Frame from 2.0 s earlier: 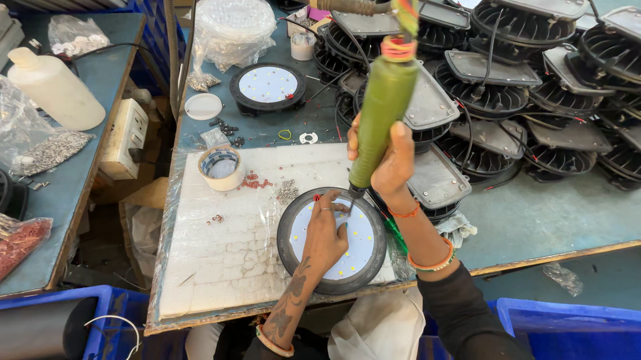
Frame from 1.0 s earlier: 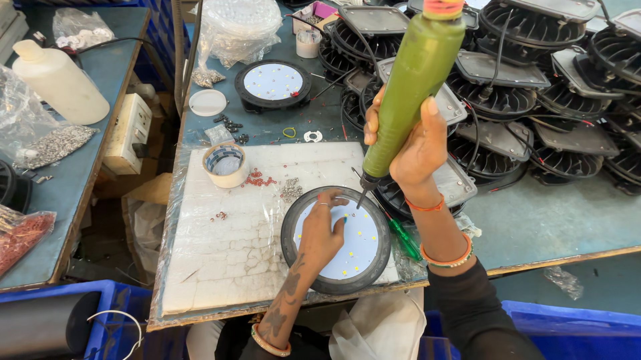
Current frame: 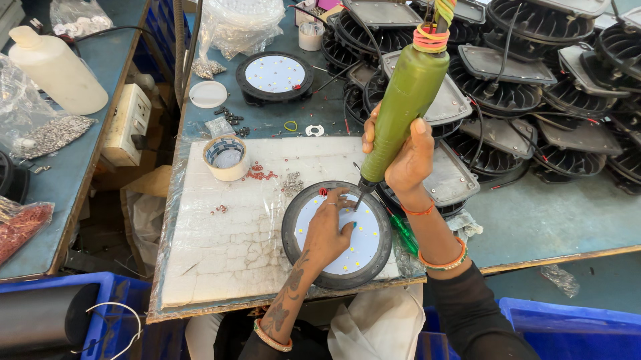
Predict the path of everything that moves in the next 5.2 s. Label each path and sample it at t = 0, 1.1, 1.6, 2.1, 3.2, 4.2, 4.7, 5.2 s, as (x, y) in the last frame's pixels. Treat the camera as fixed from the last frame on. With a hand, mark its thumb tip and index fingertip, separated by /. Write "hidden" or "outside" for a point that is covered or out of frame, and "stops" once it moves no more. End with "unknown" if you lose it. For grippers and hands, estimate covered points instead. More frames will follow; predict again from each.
green electric screwdriver: (403, 108) (406, 107) (400, 107) (398, 108) (400, 114) (434, 137) (458, 130) (448, 148)
left hand: (349, 227)/(345, 191) (352, 228)/(347, 191) (350, 215)/(347, 185) (352, 215)/(348, 185) (350, 216)/(345, 187) (321, 232)/(319, 216) (321, 226)/(318, 209) (324, 227)/(321, 210)
right hand: (426, 121)/(382, 113) (433, 116)/(384, 114) (423, 119)/(378, 113) (422, 118)/(379, 114) (420, 124)/(380, 116) (456, 153)/(404, 148) (484, 147)/(420, 154) (455, 170)/(397, 171)

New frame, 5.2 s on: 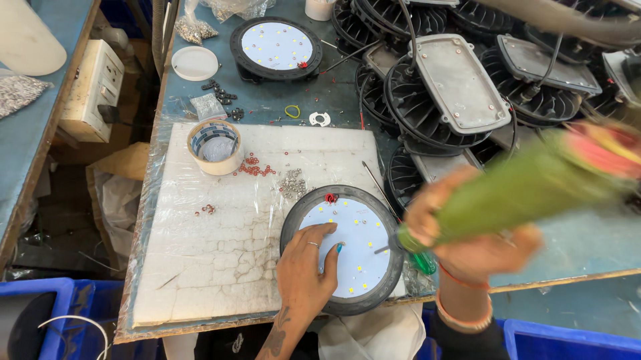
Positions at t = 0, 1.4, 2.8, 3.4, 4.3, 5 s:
green electric screwdriver: (521, 188) (593, 183) (474, 119) (492, 120) (521, 127) (468, 112)
left hand: (333, 248)/(331, 227) (330, 252)/(334, 233) (365, 288)/(361, 266) (355, 291)/(360, 274) (374, 290)/(365, 269) (376, 294)/(365, 275)
right hand: (528, 218)/(443, 204) (637, 226)/(515, 201) (506, 136)/(430, 148) (522, 129)/(449, 157) (594, 148)/(487, 145) (508, 126)/(447, 127)

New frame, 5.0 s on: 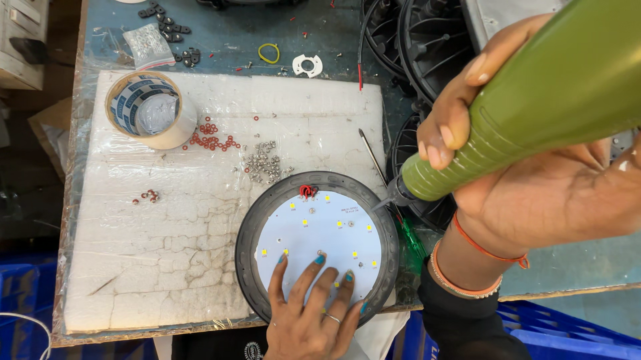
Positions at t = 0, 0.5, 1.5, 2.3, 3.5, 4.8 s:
green electric screwdriver: (541, 95) (592, 201) outside outside (636, 288) (625, 214)
left hand: (358, 308)/(346, 284) (357, 299)/(346, 275) (364, 305)/(349, 280) (370, 318)/(355, 279) (349, 309)/(334, 296) (356, 311)/(344, 281)
right hand: outside/(488, 112) outside/(496, 218) outside/(535, 343) outside/(607, 228) outside/(510, 264) outside/(618, 206)

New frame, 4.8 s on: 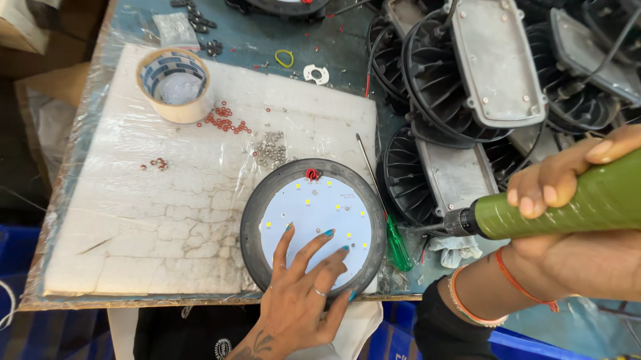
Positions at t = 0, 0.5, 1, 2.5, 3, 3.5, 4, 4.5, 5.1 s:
green electric screwdriver: (576, 200) (534, 189) (524, 191) outside outside hidden hidden hidden hidden
small screw with red washer: hidden hidden hidden hidden (227, 203) (278, 247) (275, 253) (280, 260) (284, 257)
left hand: (347, 291)/(341, 260) (331, 305)/(323, 303) (218, 246)/(216, 237) (177, 187)/(172, 181) (226, 217)/(226, 198) (255, 248)/(268, 237) (260, 256)/(276, 247) (267, 261)/(281, 255) (274, 259)/(288, 253)
right hand: outside/(571, 194) (612, 199)/(543, 179) (610, 199)/(532, 178) outside/(575, 230) outside unknown

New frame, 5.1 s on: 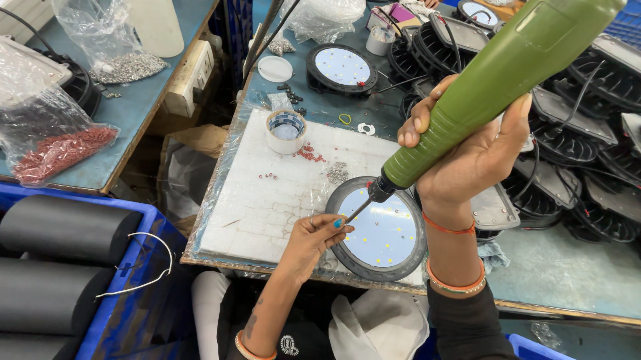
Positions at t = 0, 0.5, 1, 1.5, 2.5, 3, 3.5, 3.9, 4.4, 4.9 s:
green electric screwdriver: (481, 90) (480, 92) (479, 96) (474, 106) (435, 113) (429, 109) (432, 117) (433, 120) (431, 122) (432, 125)
small screw with red washer: (345, 223) (346, 224) (351, 225) (357, 220) (355, 215) stops
left hand: (339, 222)/(346, 222) (340, 223)/(348, 222) (345, 230)/(352, 220) (354, 226)/(355, 217) (341, 221)/(354, 213) (340, 222)/(356, 213) (346, 225)/(352, 211) stops
right hand: (542, 105)/(443, 105) (543, 106)/(446, 104) (543, 107)/(449, 113) (541, 114)/(456, 111) (464, 132)/(413, 122) (458, 126)/(410, 121) (463, 134)/(408, 125) (464, 134)/(410, 128) stops

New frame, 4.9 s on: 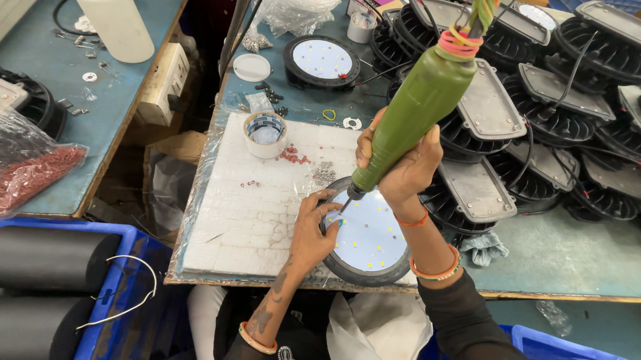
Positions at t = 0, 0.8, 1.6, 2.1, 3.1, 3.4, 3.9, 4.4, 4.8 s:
green electric screwdriver: (415, 114) (425, 134) (490, 100) (482, 118) hidden hidden (447, 99) hidden hidden
round black LED light fixture: (366, 231) (366, 231) (366, 231) (366, 231) (365, 228) (364, 229) (363, 229) (358, 219) (359, 218)
left hand: (337, 225)/(340, 209) (337, 223)/(340, 213) (304, 199)/(306, 193) (304, 199)/(311, 187) (331, 209)/(315, 213) (329, 211)/(315, 214) (327, 209)/(316, 212) (330, 208)/(317, 207) (334, 213)/(318, 206)
right hand: (444, 130)/(385, 127) (452, 157)/(394, 146) (497, 112)/(435, 114) (469, 127)/(444, 110) (379, 266)/(376, 257) (367, 280)/(373, 259) (371, 277)/(373, 256) (371, 253)/(371, 232) (392, 249)/(378, 229)

